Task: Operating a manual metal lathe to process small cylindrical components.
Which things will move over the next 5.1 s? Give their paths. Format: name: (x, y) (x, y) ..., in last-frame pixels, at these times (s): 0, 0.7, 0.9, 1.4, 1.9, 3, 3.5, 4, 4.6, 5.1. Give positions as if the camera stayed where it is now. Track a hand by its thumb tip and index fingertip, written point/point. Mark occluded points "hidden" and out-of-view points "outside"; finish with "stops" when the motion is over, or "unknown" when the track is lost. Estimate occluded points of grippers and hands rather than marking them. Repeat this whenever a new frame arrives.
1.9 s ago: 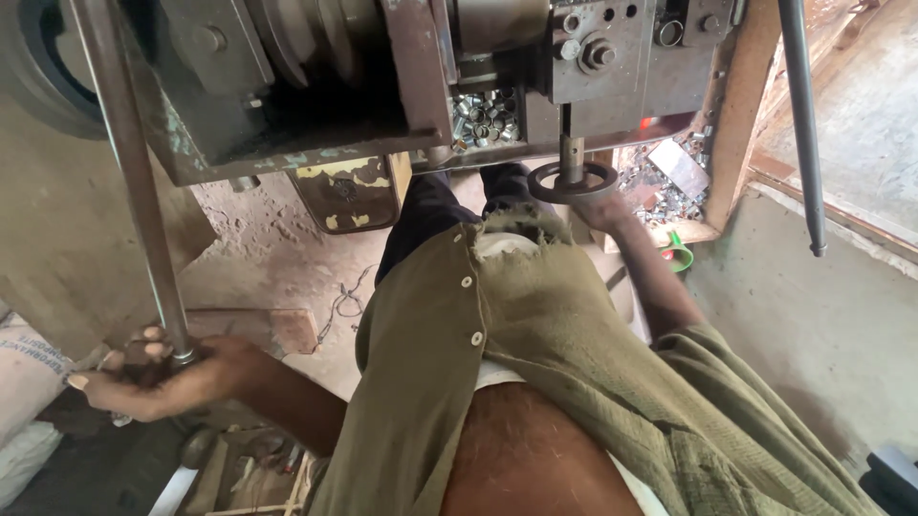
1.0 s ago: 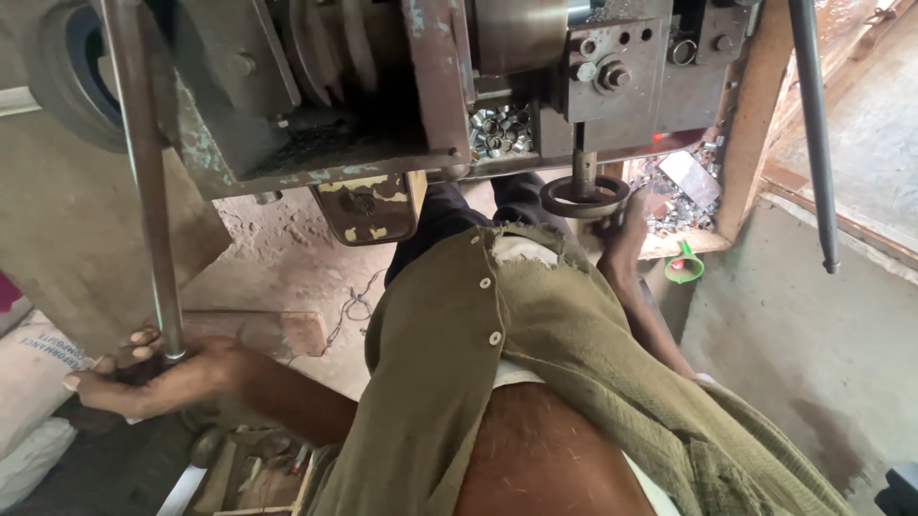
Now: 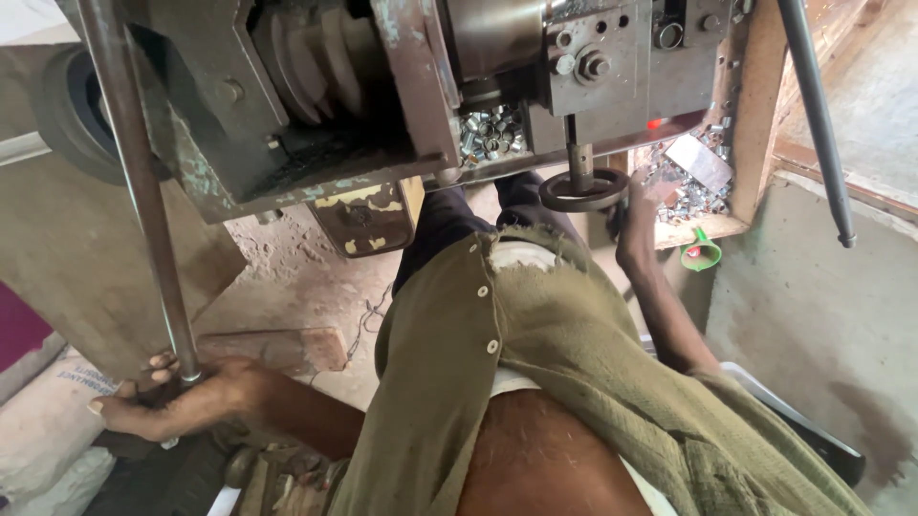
left hand: (105, 413)/(115, 389) (128, 417)/(135, 375) (177, 409)/(126, 385) (90, 405)/(121, 388) (98, 411)/(126, 384) (101, 406)/(125, 381) (160, 390)/(124, 383) (93, 406)/(121, 384) (117, 401)/(130, 384) (124, 386)/(115, 387)
right hand: (637, 174)/(593, 193) (560, 203)/(556, 185) (564, 200)/(557, 195) (557, 222)/(551, 202) (659, 170)/(607, 177) (538, 206)/(543, 191) (555, 216)/(545, 199) (585, 217)/(577, 204) (655, 178)/(604, 180) (660, 169)/(603, 179)

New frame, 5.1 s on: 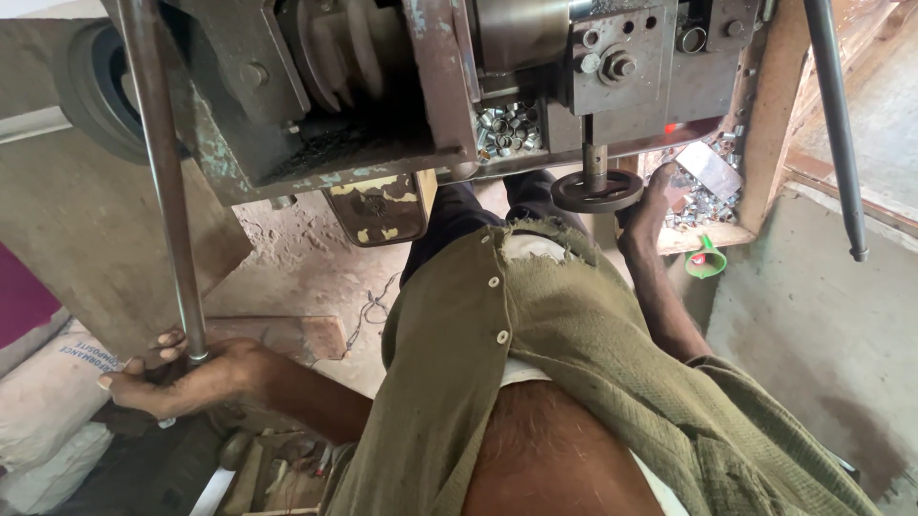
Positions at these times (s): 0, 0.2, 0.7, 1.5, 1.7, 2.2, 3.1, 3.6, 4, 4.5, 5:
left hand: (132, 367)/(122, 368) (115, 395)/(132, 363) (123, 391)/(119, 365) (154, 343)/(108, 378) (103, 405)/(123, 372) (136, 371)/(121, 373) (158, 350)/(117, 380) (145, 379)/(135, 367) (129, 387)/(144, 363) (161, 342)/(113, 382) (154, 344)/(108, 384)
right hand: (676, 170)/(616, 178) (673, 166)/(612, 177) (591, 191)/(587, 183) (594, 218)/(593, 195) (567, 209)/(572, 190) (669, 174)/(610, 177) (576, 201)/(587, 177) (556, 211)/(555, 212) (560, 214)/(561, 196) (583, 212)/(574, 205) (674, 168)/(613, 175)

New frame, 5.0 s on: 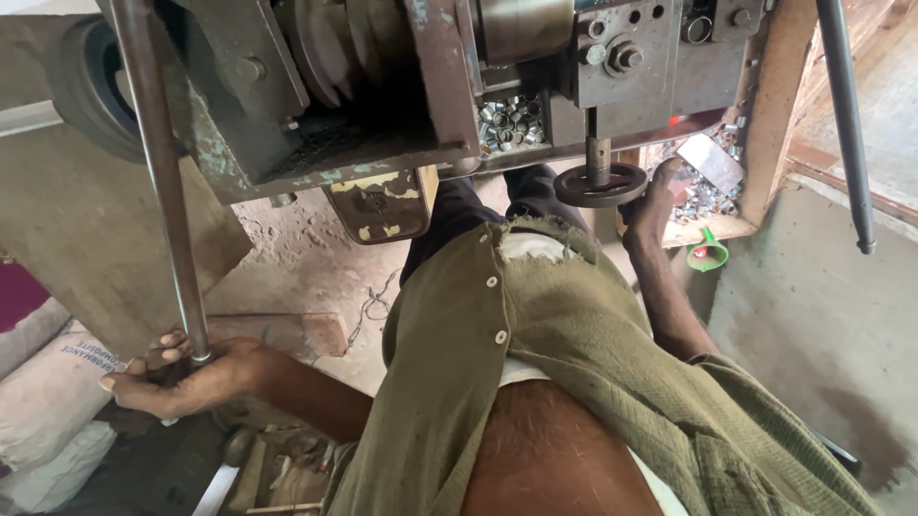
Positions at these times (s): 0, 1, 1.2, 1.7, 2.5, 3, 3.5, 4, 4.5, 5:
left hand: (157, 340)/(112, 381) (160, 367)/(120, 371) (153, 373)/(141, 361) (159, 346)/(121, 372) (167, 340)/(120, 378) (132, 389)/(130, 361) (172, 335)/(122, 370) (193, 339)/(147, 378) (155, 344)/(108, 380) (164, 336)/(109, 375)
right hand: (683, 163)/(620, 170) (595, 219)/(586, 211) (582, 194)/(571, 188) (601, 208)/(605, 189) (681, 164)/(626, 173) (682, 161)/(618, 172) (586, 186)/(582, 175) (587, 193)/(578, 189) (592, 198)/(599, 175) (681, 168)/(624, 169)

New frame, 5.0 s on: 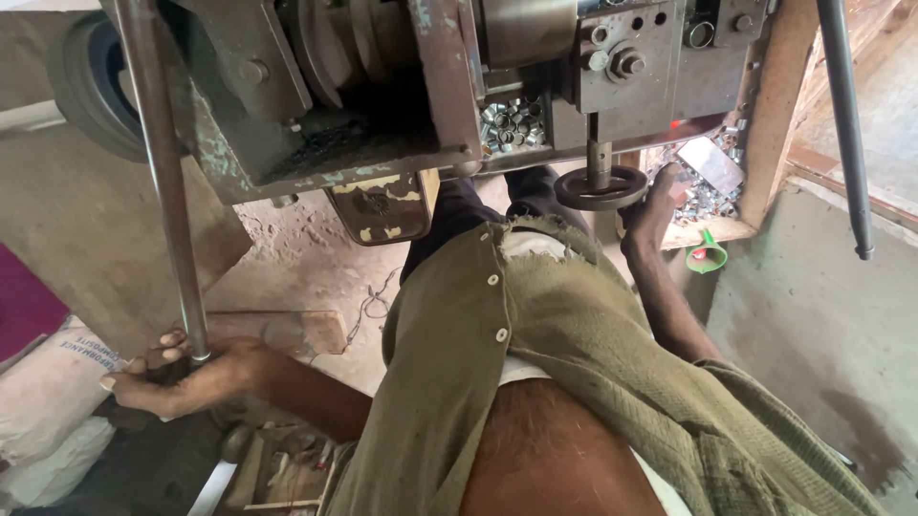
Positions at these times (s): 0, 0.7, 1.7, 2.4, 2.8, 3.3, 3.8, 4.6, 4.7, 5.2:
left hand: (166, 338)/(110, 377) (141, 379)/(140, 361) (147, 357)/(135, 360) (147, 402)/(135, 362) (146, 379)/(125, 367) (138, 381)/(132, 363) (180, 342)/(139, 379) (160, 373)/(119, 367) (166, 339)/(111, 383) (158, 360)/(113, 377)
right hand: (682, 173)/(624, 173) (576, 205)/(570, 200) (596, 221)/(596, 194) (680, 173)/(621, 174) (683, 167)/(620, 174) (562, 197)/(566, 193) (569, 203)/(563, 190) (580, 208)/(592, 180) (625, 187)/(610, 173) (682, 169)/(619, 173)

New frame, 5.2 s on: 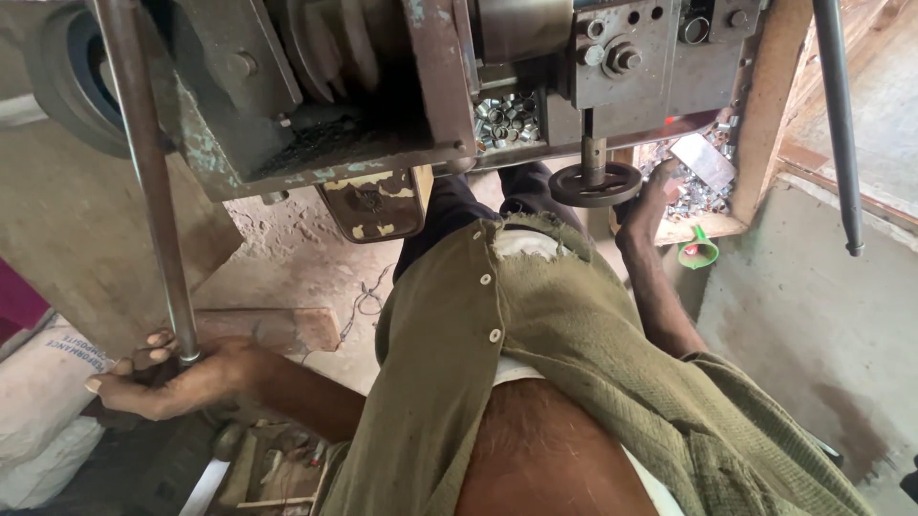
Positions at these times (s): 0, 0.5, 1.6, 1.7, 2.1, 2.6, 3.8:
long steel lever with knob: (153, 176) (153, 171) (155, 175) (155, 176) (155, 178) (159, 174) (153, 157)
black lathe handwheel: (595, 183) (599, 182) (596, 184) (597, 182) (595, 186) (598, 186) (578, 175)
left hand: (147, 358)/(100, 376) (133, 403)/(131, 358) (153, 343)/(104, 382) (154, 341)/(104, 384) (155, 345)/(107, 391) (129, 398)/(118, 358) (122, 356)/(139, 330)
right hand: (679, 165)/(615, 168) (667, 171)/(609, 183) (582, 214)/(574, 196) (607, 207)/(599, 194) (628, 184)/(608, 175) (674, 165)/(617, 171) (557, 206)/(556, 182)

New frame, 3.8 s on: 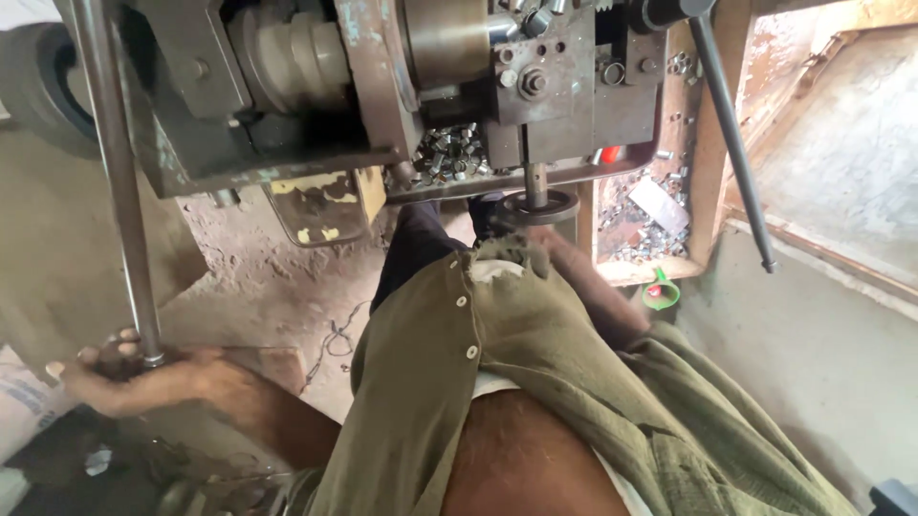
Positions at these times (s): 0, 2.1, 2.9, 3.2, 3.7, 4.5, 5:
long steel lever with knob: (123, 179) (202, 207) (316, 213) (309, 207) stops
black lathe handwheel: (538, 205) (480, 232) stops
small shiny metal ring: hidden hidden (571, 212) (540, 221) (514, 237) (477, 235) (465, 237)
left hand: (68, 382)/(90, 356) (243, 253)/(207, 225) (368, 242)/(366, 234) (503, 270)/(486, 258) (512, 258)/(510, 244) (470, 260)/(478, 252) (467, 258)/(462, 216)

